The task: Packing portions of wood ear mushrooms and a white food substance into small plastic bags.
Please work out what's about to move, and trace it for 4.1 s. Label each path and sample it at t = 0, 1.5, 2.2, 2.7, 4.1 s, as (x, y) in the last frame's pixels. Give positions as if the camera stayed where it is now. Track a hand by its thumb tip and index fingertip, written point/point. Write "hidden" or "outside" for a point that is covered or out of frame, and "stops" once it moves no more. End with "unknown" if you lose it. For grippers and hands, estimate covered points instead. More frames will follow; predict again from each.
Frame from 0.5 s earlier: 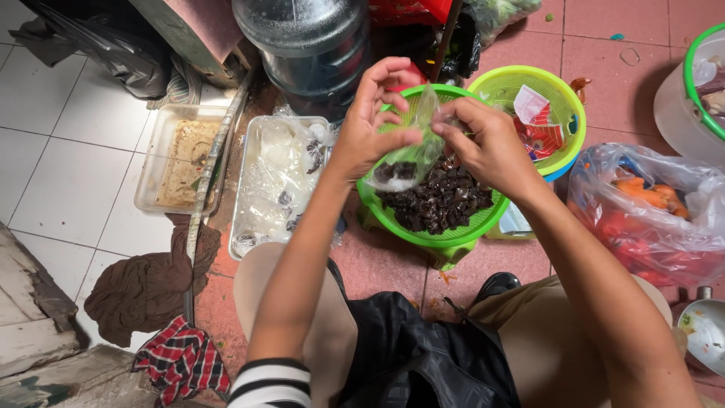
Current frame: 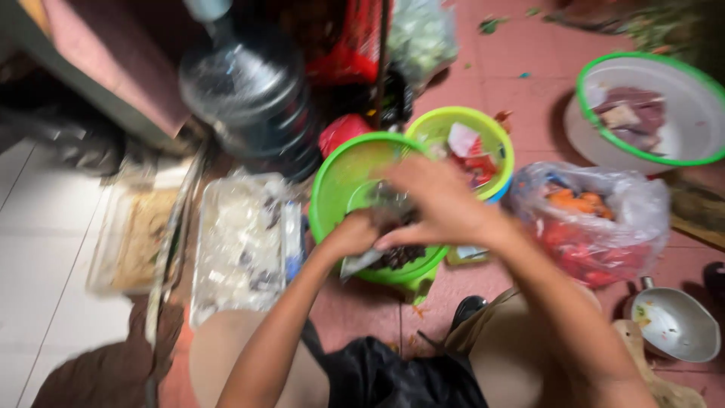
small clear plastic bag with mushrooms and white food: (372, 244) (358, 233) (360, 197) (374, 205) (242, 185)
left hand: (386, 228)/(397, 223) (364, 218)/(368, 212) (357, 193)/(359, 182) (367, 200)/(366, 193) (99, 177)/(109, 162)
right hand: (383, 235)/(376, 176) (388, 209)/(381, 207) (367, 203)/(370, 175) (382, 185)/(393, 160) (259, 161)/(250, 158)

